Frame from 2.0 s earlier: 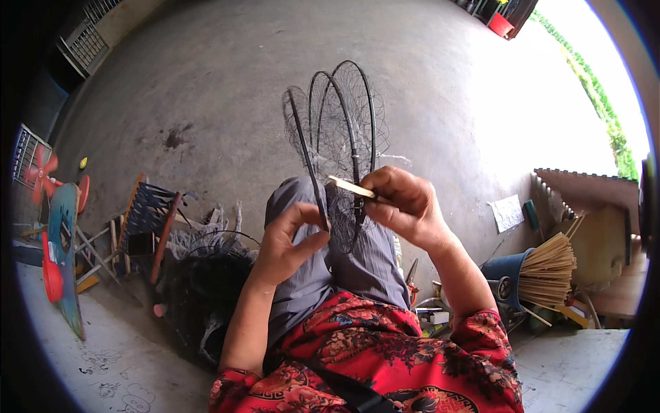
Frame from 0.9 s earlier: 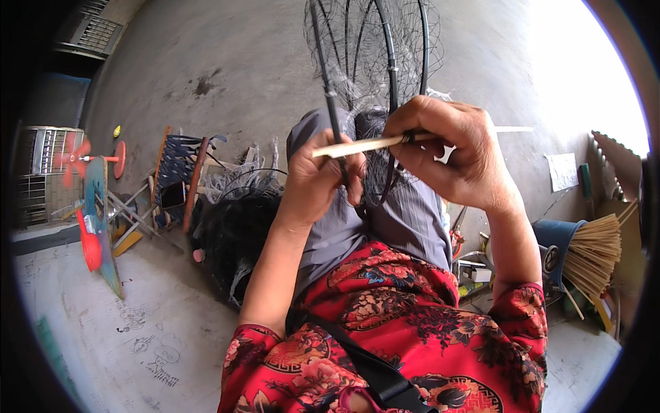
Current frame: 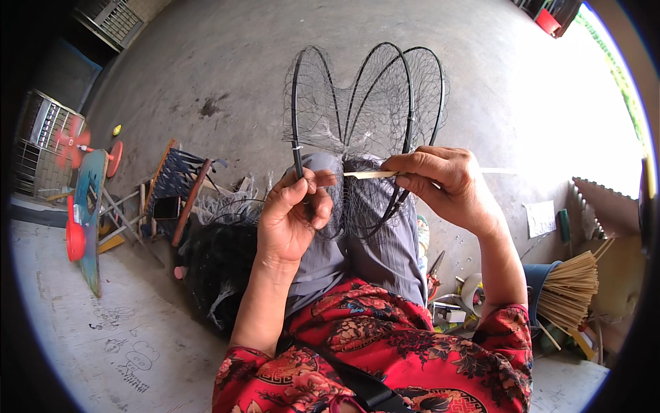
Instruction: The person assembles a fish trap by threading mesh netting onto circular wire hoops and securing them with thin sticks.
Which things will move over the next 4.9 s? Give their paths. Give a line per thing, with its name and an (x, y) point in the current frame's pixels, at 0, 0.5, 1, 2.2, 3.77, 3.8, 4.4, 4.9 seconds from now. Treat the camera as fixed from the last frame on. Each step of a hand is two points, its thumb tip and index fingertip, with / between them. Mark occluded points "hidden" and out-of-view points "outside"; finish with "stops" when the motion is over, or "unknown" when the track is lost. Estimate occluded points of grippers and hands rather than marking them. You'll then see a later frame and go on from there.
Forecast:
black wire-hoop mesh fish trap: (363, 134) (363, 136) (360, 134) (329, 125) (348, 125) (348, 125) (344, 120) (329, 124)
thin bamboo stick: (438, 172) (466, 179) (435, 189) (403, 199) (423, 215) (423, 215) (404, 201) (406, 184)
left hand: (283, 180)/(297, 184) (290, 184)/(298, 193) (305, 179)/(316, 185) (271, 169)/(288, 163) (311, 187)/(315, 185) (311, 187)/(314, 185) (319, 190)/(328, 177) (293, 184)/(305, 171)
right hand: (390, 179)/(380, 162) (391, 186)/(376, 168) (364, 196)/(364, 181) (344, 212)/(313, 197) (372, 201)/(340, 165) (373, 201)/(342, 165) (350, 182)/(329, 147) (349, 198)/(305, 184)

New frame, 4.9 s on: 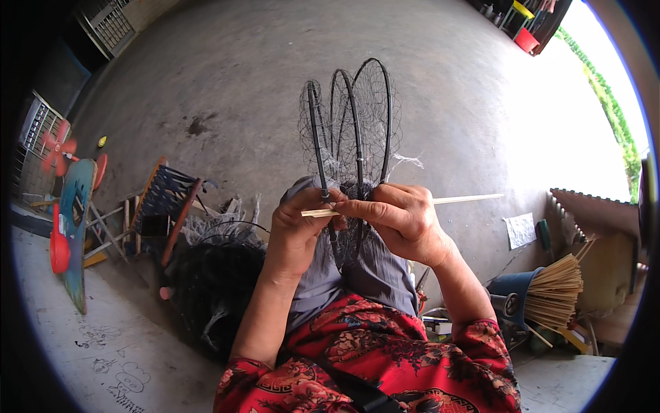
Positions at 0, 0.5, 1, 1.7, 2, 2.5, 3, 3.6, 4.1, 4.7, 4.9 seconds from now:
black wire-hoop mesh fish trap: (349, 155) (344, 150) (337, 161) (353, 168) (386, 168) (412, 226) (408, 235) (384, 204) (362, 156) (375, 179) (366, 181)
thin bamboo stick: (410, 203) (402, 202) (402, 200) (420, 209) (428, 218) (467, 247) (462, 250) (418, 253) (365, 191) (393, 183) (376, 166)
left hand: (318, 205)/(327, 194) (294, 172)/(302, 176) (285, 208)/(294, 212) (322, 247)/(326, 231) (317, 223)/(324, 201) (340, 243)/(345, 221) (338, 251)/(343, 233) (339, 211)/(338, 193) (324, 147)/(319, 128) (354, 197)/(360, 189) (321, 162)/(326, 159)
right hand: (362, 216)/(331, 204) (356, 210)/(327, 192) (355, 229)/(330, 227) (367, 240)/(344, 237) (373, 216)/(358, 198) (407, 248)/(373, 231) (404, 258)/(370, 242) (365, 234)/(353, 206) (389, 258)/(385, 240) (396, 176)/(388, 166) (396, 175)/(395, 153)

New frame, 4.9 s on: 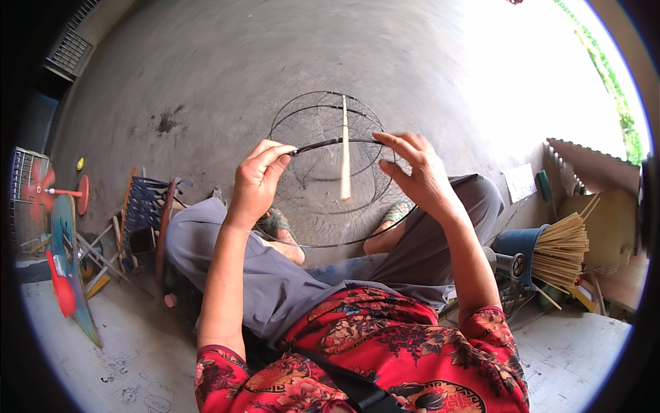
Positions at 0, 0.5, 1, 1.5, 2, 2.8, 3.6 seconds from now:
black wire-hoop mesh fish trap: (335, 170) (335, 195) (336, 209) (341, 204) (348, 230) (397, 227) (390, 238)
thin bamboo stick: (345, 148) (380, 127) (362, 136) (338, 127) (354, 155) (391, 162) (406, 187)
left hand: (274, 155)/(279, 149) (257, 173)/(259, 158) (264, 177)/(274, 169) (252, 189)/(259, 182) (247, 209)/(249, 189) (376, 140)/(375, 144) (388, 160)/(385, 152)
right hand: (374, 157)/(370, 127) (371, 123)/(359, 121) (346, 132)/(342, 131) (398, 154)/(404, 138) (417, 177)/(416, 178) (447, 178)/(443, 174) (509, 256)/(515, 251)

